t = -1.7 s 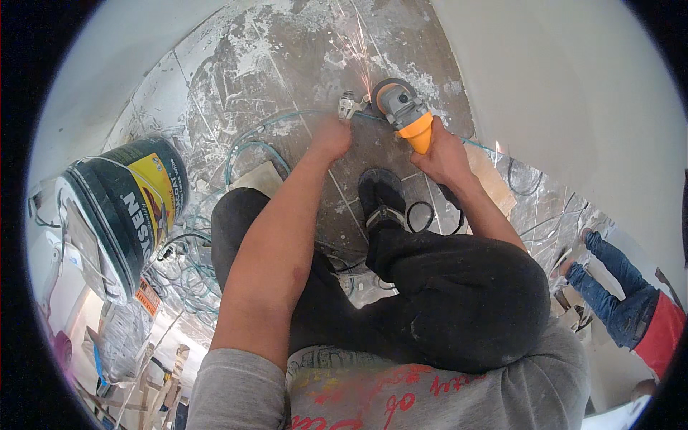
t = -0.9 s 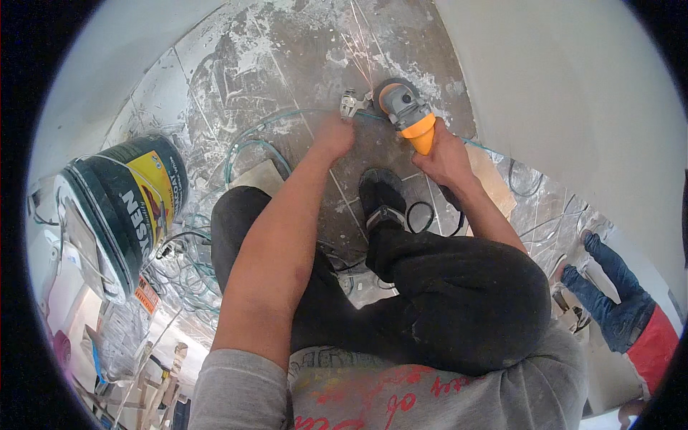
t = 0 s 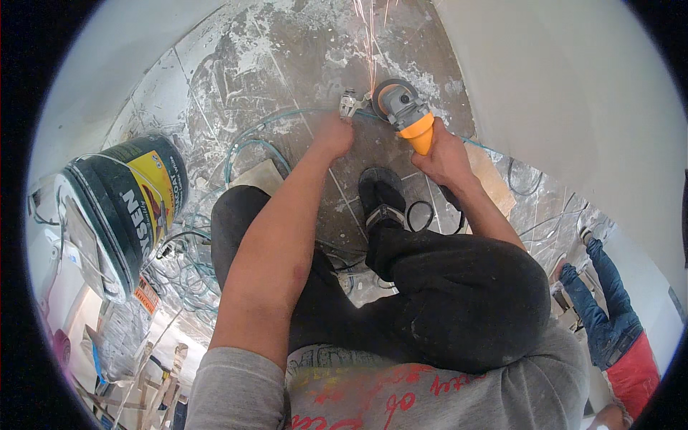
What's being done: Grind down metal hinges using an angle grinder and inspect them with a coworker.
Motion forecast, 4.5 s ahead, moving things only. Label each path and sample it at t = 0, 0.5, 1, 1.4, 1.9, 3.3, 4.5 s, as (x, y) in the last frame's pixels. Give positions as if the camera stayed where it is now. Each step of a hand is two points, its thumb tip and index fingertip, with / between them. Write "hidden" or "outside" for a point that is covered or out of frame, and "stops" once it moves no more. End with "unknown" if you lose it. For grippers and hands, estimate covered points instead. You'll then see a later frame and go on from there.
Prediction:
orange angle grinder: (417, 127) (418, 127) (418, 127) (420, 127) (419, 127) (419, 127) (453, 115)
silver metal hinge: (355, 104) (357, 104) (357, 105) (359, 104) (357, 104) (357, 103) (360, 81)
left hand: (346, 120)/(344, 122) (347, 120)/(345, 120) (348, 119)/(346, 120) (349, 119)/(347, 120) (352, 119)/(346, 122) (351, 119)/(347, 122) (345, 105)/(347, 111)
right hand: (420, 155)/(432, 126) (420, 154)/(434, 126) (420, 155)/(433, 126) (422, 155)/(434, 125) (420, 156)/(434, 126) (421, 154)/(434, 124) (445, 138)/(463, 105)

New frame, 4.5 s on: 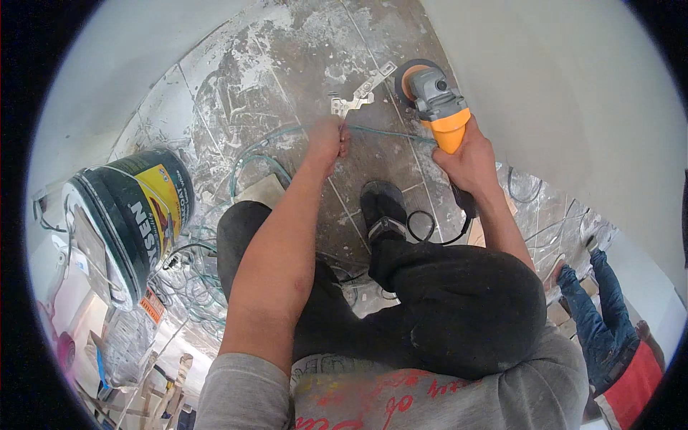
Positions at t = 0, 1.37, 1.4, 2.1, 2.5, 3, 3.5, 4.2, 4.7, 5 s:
orange angle grinder: (448, 126) (444, 133) (443, 134) (435, 136) (455, 131) (466, 120) (446, 118) (495, 166) (460, 137) (406, 109)
silver metal hinge: (358, 97) (332, 64) (328, 65) (313, 70) (324, 88) (336, 109) stops
left hand: (343, 121)/(346, 126) (315, 98)/(319, 106) (315, 97)/(318, 106) (308, 91)/(315, 94) (328, 121)/(333, 125) (421, 205)/(411, 176) (427, 200)/(424, 183) (337, 138)/(313, 136) (418, 168)/(413, 157) (414, 159)/(394, 129)
right hand: (441, 149)/(458, 116) (437, 156)/(453, 121) (436, 156)/(452, 122) (436, 156)/(451, 120) (436, 143)/(437, 119) (428, 102)/(419, 89) (425, 108)/(418, 95) (463, 148)/(445, 118) (427, 124)/(397, 97) (368, 130)/(387, 99)

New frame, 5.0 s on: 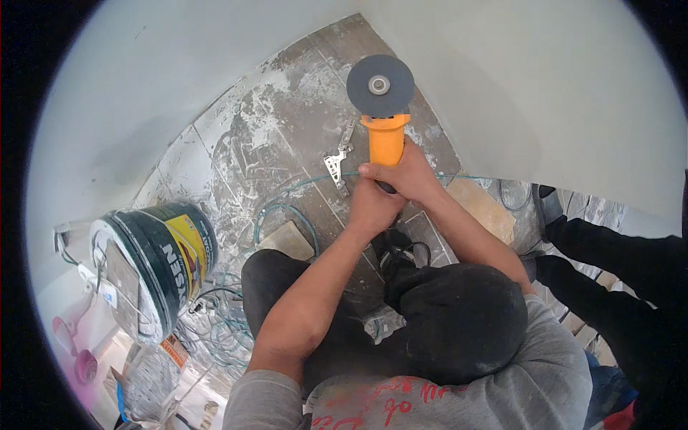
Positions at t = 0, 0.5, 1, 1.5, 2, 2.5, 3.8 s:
orange angle grinder: (386, 144) (402, 144) (413, 136) (403, 131) (465, 173) stops
silver metal hinge: (340, 157) (345, 157) (309, 151) (280, 147) (403, 103) hidden hidden
left hand: (409, 188)/(388, 166) (358, 180)/(334, 178) (306, 166)/(305, 170) (282, 157)/(281, 157) (360, 167)/(362, 134) unknown
right hand: (367, 169)/(379, 141) (396, 163)/(406, 140) (381, 155)/(393, 132) (376, 154)/(383, 133) (451, 142)/(448, 134) (485, 196)/(499, 169) unknown

